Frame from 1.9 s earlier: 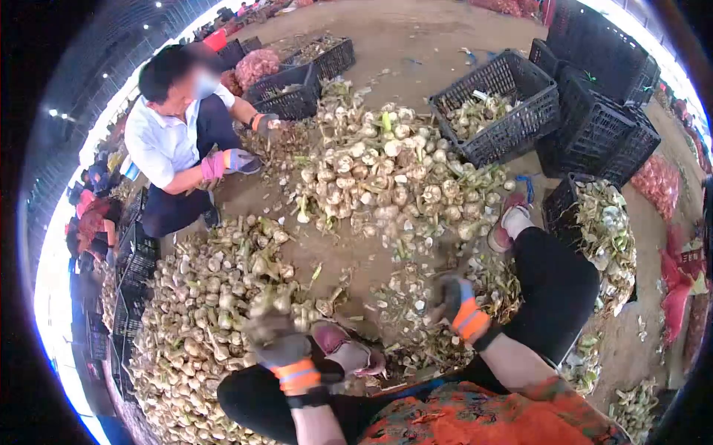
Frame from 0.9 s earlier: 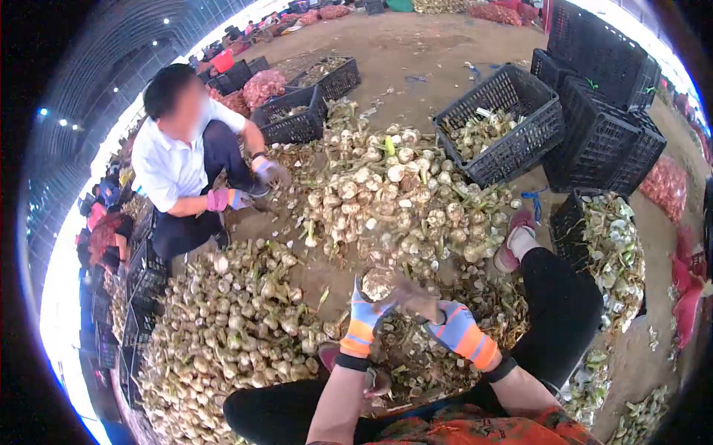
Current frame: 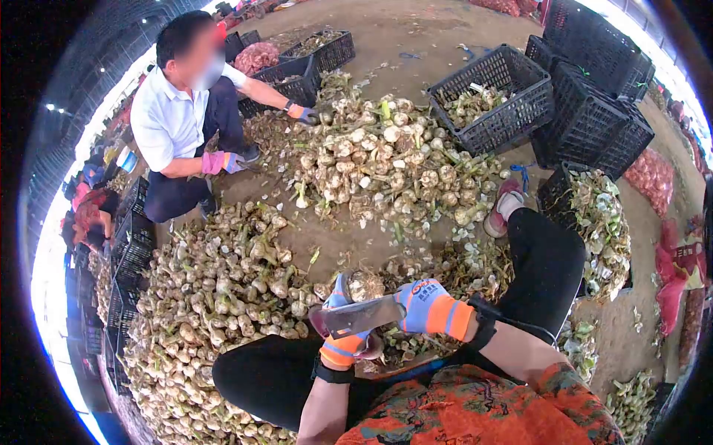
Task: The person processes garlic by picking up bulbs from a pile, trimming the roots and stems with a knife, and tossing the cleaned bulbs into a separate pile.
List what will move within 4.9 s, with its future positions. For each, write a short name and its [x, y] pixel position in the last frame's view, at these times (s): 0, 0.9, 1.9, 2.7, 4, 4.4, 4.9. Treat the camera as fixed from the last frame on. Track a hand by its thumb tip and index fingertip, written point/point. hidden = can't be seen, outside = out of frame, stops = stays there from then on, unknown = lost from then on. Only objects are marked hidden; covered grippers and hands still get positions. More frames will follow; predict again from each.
broad steel knife: [367, 315] [372, 312] [414, 270] [420, 272] [512, 212] [473, 230] [368, 309]
garlic bulb: hidden hidden hidden hidden [397, 245] [388, 233] [361, 277]
left hand: [364, 290]/[362, 276] [386, 303]/[368, 280] [373, 299]/[357, 282] [350, 285]/[358, 283] [409, 255]/[383, 241] [394, 241]/[392, 233] [349, 274]/[354, 260]
right hand: [403, 323]/[403, 306] [409, 320]/[407, 304] [409, 297]/[409, 292] [414, 283]/[418, 284] [474, 244]/[471, 240] [455, 240]/[452, 239] [412, 316]/[413, 297]

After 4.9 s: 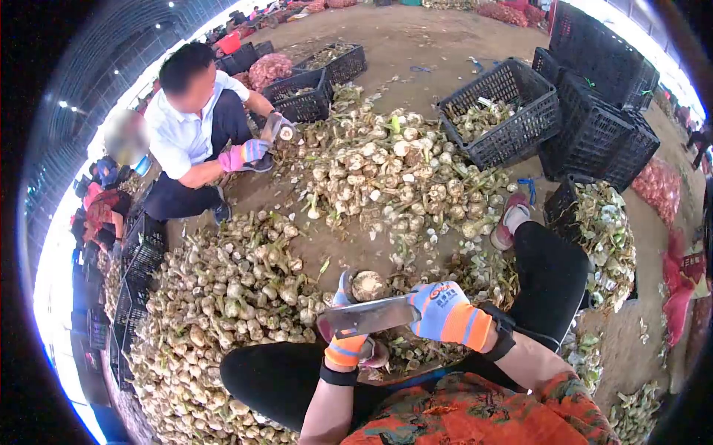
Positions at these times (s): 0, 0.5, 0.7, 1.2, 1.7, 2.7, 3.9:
broad steel knife: [373, 316] [364, 317] [368, 316] [430, 261] [386, 290] [506, 222] [441, 264]
garlic bulb: [368, 286] [370, 288] [371, 289] [370, 294] [352, 285] [298, 282] hidden
left hand: [356, 282]/[362, 269] [379, 294]/[371, 280] [380, 294]/[370, 278] [381, 295]/[367, 282] [359, 279]/[367, 275] [323, 283]/[317, 273] [414, 252]/[422, 245]
right hand: [414, 324]/[416, 305] [404, 321]/[407, 305] [403, 321]/[406, 304] [423, 287]/[430, 281] [394, 309]/[385, 299] [471, 247]/[473, 247] [461, 277]/[461, 274]

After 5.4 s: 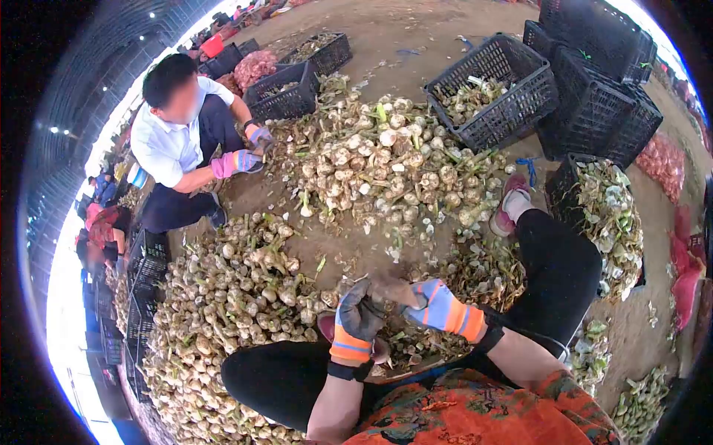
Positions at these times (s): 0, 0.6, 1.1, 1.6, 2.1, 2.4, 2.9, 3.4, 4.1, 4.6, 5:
broad steel knife: [394, 290] [505, 213] [502, 204] [478, 206] [480, 210] [481, 213] [480, 211] [496, 219] [478, 225] [354, 300] [345, 298]
garlic bulb: [346, 289] [248, 294] hidden hidden hidden hidden hidden hidden hidden hidden hidden
garlic bulb: hidden hidden hidden hidden hidden hidden hidden [412, 210] [395, 243] [354, 274] [351, 273]
left hand: [363, 287]/[364, 278] [247, 297]/[254, 291] [324, 266]/[311, 259] [444, 290]/[434, 273] [299, 268]/[291, 253] [372, 282]/[353, 279] [369, 237]/[355, 228] [427, 228]/[419, 212] [404, 246]/[391, 236] [336, 266]/[349, 260] [338, 270]/[346, 265]
right hand: [403, 310]/[395, 302] [458, 261]/[467, 241] [459, 255]/[463, 247] [446, 253]/[448, 253] [453, 248]/[450, 249] [450, 257]/[449, 255] [444, 254]/[447, 252] [464, 265]/[457, 260] [448, 258]/[450, 254] [389, 303]/[394, 289] [383, 300]/[386, 286]

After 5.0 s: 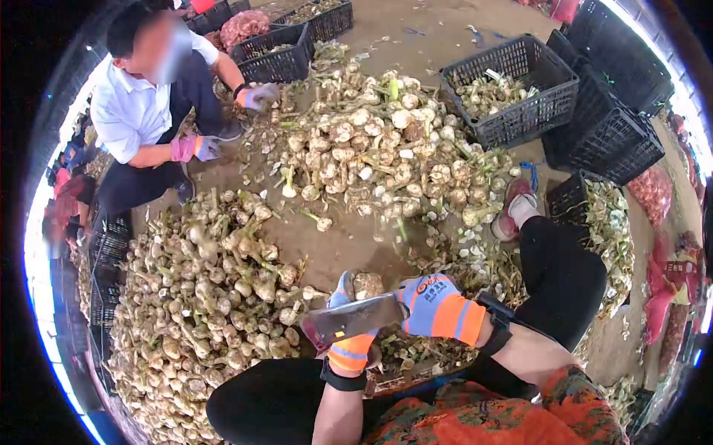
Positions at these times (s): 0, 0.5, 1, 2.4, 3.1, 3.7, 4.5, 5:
broad steel knife: [359, 317] [409, 243] [362, 315] [455, 225] [393, 288] [369, 320] [416, 268] [508, 222]
garlic bulb with green stem: [324, 224] [324, 224] [324, 224] [324, 227] [361, 263] [369, 290] [331, 279] hidden
left hand: [349, 281]/[360, 276] [392, 296]/[371, 280] [368, 289]/[369, 281] [322, 233]/[313, 213] [364, 261]/[359, 250] [379, 294]/[379, 283] [356, 280]/[358, 271] [257, 284]/[261, 278]
right hand: [407, 321]/[408, 303] [424, 266]/[430, 257] [406, 320]/[403, 303] [432, 276]/[428, 263] [422, 302]/[425, 285] [415, 324]/[414, 309] [414, 294]/[411, 293] [469, 253]/[464, 259]

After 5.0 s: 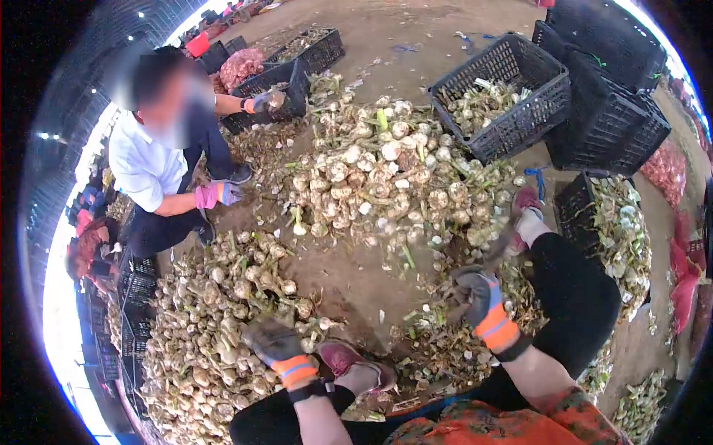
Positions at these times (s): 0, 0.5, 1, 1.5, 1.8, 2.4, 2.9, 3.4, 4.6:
broad steel knife: [498, 247] [503, 242] [413, 296] [371, 352] [372, 349] [387, 322] [379, 331] [497, 240] [368, 360]
garlic bulb: hidden [384, 231] [375, 278] [373, 323] [374, 327] [340, 324] [350, 329] hidden hidden
left hand: [267, 322]/[271, 317] [388, 235]/[390, 237] [380, 282]/[387, 277] [352, 318]/[371, 314] [358, 327]/[372, 322] [357, 325]/[361, 320] [357, 334]/[365, 328] [373, 262]/[368, 259] [353, 326]/[364, 325]
right hand: [459, 282]/[455, 289] [459, 289]/[460, 286] [437, 319]/[436, 305] [415, 360]/[415, 342] [412, 353]/[414, 336] [400, 346]/[402, 337] [410, 334]/[413, 324] [456, 294]/[461, 292] [412, 365]/[413, 348]

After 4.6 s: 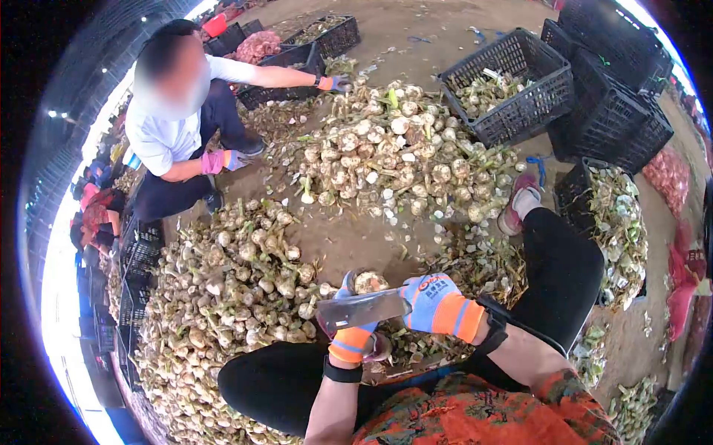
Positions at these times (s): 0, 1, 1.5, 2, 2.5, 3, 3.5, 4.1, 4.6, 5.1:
broad steel knife: [365, 308] [380, 293] [384, 283] [497, 208] [494, 204] [369, 293] [367, 292] [394, 264] [389, 273] [494, 221]
garlic bulb with long stem: [370, 285] [370, 284] [345, 275] hidden hidden hidden hidden hidden hidden hidden
garlic bulb: hidden hidden hidden [394, 210] [379, 217] [370, 265] [375, 265] [372, 273] [341, 261] hidden
left hand: [353, 277]/[364, 275] [381, 294]/[366, 278] [338, 265]/[342, 269] [399, 218]/[390, 207] [374, 217]/[383, 219] [353, 258]/[365, 252] [357, 260]/[370, 255] [374, 276]/[369, 265] [360, 259]/[359, 260] [405, 234]/[401, 223]
right hand: [408, 315]/[410, 300] [412, 300]/[415, 285] [393, 299]/[393, 294] [451, 259]/[453, 255] [445, 264]/[450, 257] [405, 297]/[407, 283] [406, 298]/[409, 285] [422, 277]/[428, 268] [395, 293]/[393, 288] [453, 254]/[454, 258]

